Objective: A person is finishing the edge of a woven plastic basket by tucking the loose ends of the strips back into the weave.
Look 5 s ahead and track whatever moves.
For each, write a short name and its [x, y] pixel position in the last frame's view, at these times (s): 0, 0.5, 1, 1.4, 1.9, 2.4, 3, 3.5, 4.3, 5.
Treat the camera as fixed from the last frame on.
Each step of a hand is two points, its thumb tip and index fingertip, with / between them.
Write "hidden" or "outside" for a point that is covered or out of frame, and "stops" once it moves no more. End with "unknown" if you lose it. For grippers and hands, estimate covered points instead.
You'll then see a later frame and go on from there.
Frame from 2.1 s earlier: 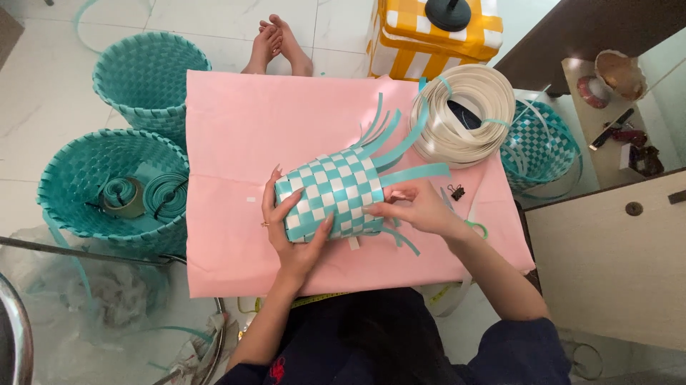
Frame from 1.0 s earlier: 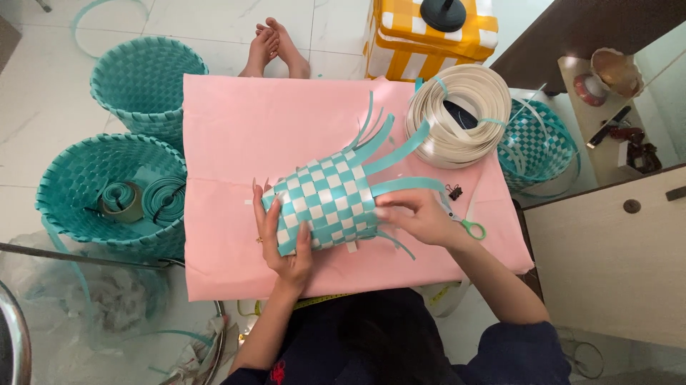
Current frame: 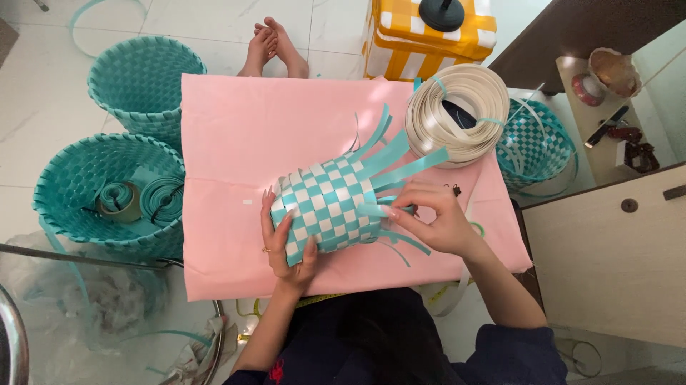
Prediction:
left hand: [314, 235]/[291, 213] [313, 236]/[291, 214] [313, 239]/[289, 217] [315, 237]/[293, 215] [318, 240]/[296, 219] [317, 240]/[295, 220] [317, 240]/[293, 219] [321, 241]/[297, 217] [323, 247]/[301, 226] [308, 235]/[300, 229]
right hand: [388, 211]/[391, 215] [380, 214]/[384, 225] [388, 208]/[393, 217] [384, 216]/[387, 225] [382, 213]/[393, 226] [374, 214]/[383, 217] [369, 212]/[375, 217] [367, 218]/[375, 218] [379, 234]/[374, 218] [380, 234]/[373, 222]

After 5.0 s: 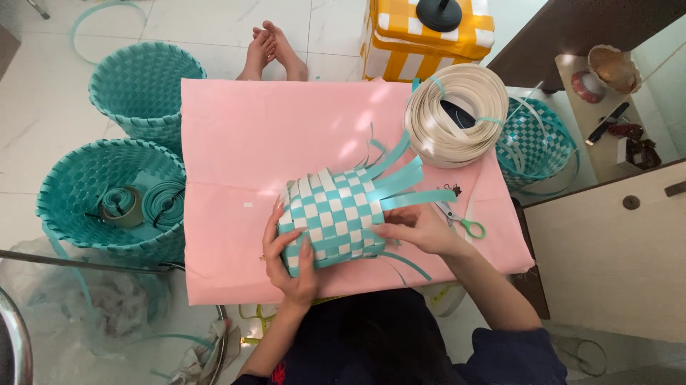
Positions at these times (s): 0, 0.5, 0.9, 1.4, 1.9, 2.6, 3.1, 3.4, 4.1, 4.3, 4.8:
small teal and white checkered basket with loose strip ends: [331, 218] [329, 217] [328, 217] [322, 215] [319, 214] [317, 210] [319, 203] [317, 205] [322, 204] stops
left hand: [307, 238]/[298, 232] [314, 232]/[269, 212] [309, 234]/[267, 216] [324, 233]/[270, 243] [310, 223]/[277, 238] [310, 212]/[264, 197] [309, 218]/[264, 204] [309, 226]/[263, 209] [318, 230]/[270, 204] stops
right hand: [379, 236]/[372, 224] [379, 227]/[379, 236] [371, 230]/[380, 241] [364, 231]/[371, 235] [359, 233]/[367, 237] [356, 231]/[368, 233] [407, 233]/[400, 203] [380, 228]/[380, 217] [379, 219]/[385, 221] [375, 220]/[378, 223] [373, 219]/[375, 231]

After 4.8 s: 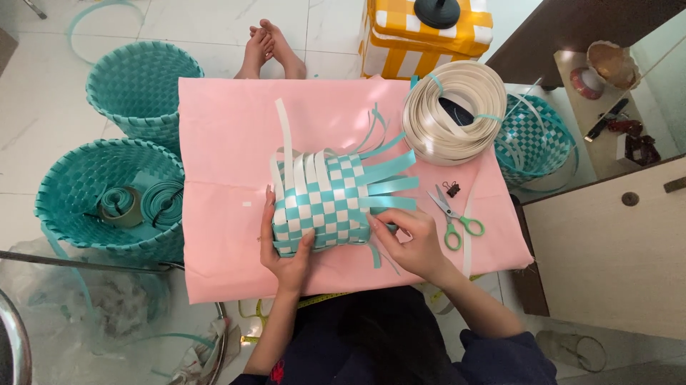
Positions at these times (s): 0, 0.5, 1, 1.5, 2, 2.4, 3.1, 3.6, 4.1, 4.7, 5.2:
left hand: [316, 229]/[270, 204] [320, 229]/[275, 204] [322, 228]/[278, 203] [314, 228]/[269, 204] [322, 231]/[278, 205] [339, 231]/[279, 202] [329, 224]/[282, 199] [328, 215]/[280, 195] [330, 212]/[282, 184] stops
right hand: [371, 218]/[373, 229] [370, 214]/[377, 224] [367, 211]/[373, 216] [401, 207]/[403, 204] [371, 215]/[373, 224] [363, 244]/[369, 226] [369, 224]/[374, 207] [365, 228]/[377, 212] [381, 198]/[375, 183] [391, 192]/[391, 191] [380, 192]/[382, 196]

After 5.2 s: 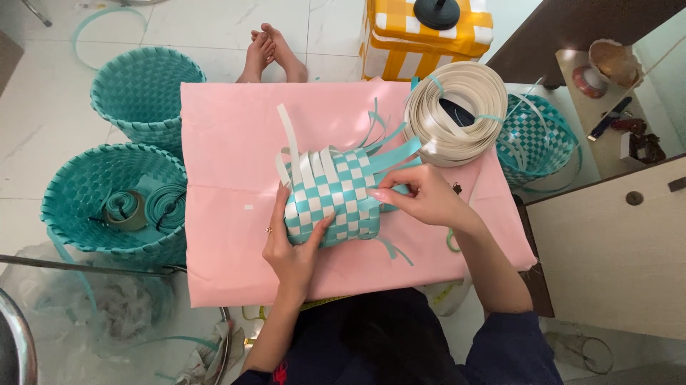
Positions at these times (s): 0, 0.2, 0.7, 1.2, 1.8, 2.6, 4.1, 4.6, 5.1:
right hand: [379, 193]/[381, 197] [374, 191]/[379, 195] [380, 195]/[381, 198] [381, 195]/[383, 199] [372, 193]/[376, 200] [357, 197]/[366, 201] [383, 202]/[380, 192] [383, 207]/[378, 200] [369, 201]/[371, 198]

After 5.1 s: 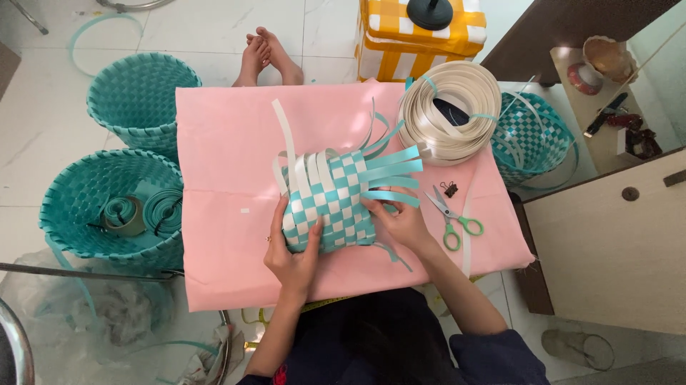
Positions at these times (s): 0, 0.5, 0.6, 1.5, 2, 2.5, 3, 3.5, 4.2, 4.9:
left hand: [319, 219]/[283, 202] [321, 216]/[283, 200] [320, 216]/[284, 200] [322, 218]/[286, 200] [314, 219]/[287, 198] [332, 226]/[319, 232] [327, 224]/[315, 234] [318, 220]/[311, 232] [326, 225]/[304, 236] [320, 225]/[312, 243]
right hand: [366, 202]/[367, 199] [346, 258]/[367, 229] [328, 236]/[335, 203] [344, 219]/[327, 207] [308, 239]/[294, 234] [334, 269]/[338, 253] [376, 224]/[366, 226] [362, 216]/[359, 218] [360, 221]/[357, 223] [365, 221]/[364, 216]

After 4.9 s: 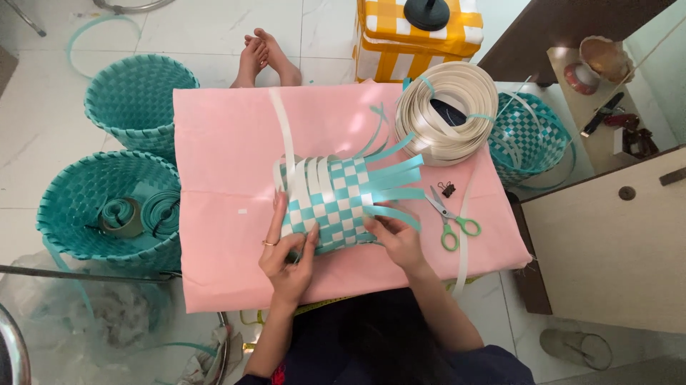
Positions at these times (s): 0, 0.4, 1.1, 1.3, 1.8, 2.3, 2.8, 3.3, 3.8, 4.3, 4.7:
left hand: [318, 226]/[310, 244] [302, 223]/[294, 249] [314, 235]/[304, 264] [316, 236]/[299, 240] [332, 239]/[296, 209] [332, 239]/[299, 208] [333, 238]/[301, 205] [331, 239]/[300, 207] stops
right hand: [364, 222]/[362, 216] [401, 211]/[395, 196] [373, 218]/[374, 212] [369, 215]/[367, 208] [363, 226]/[356, 218] [367, 214]/[368, 218] [363, 210]/[356, 196] [363, 212]/[356, 198] [363, 213]/[357, 202] stops

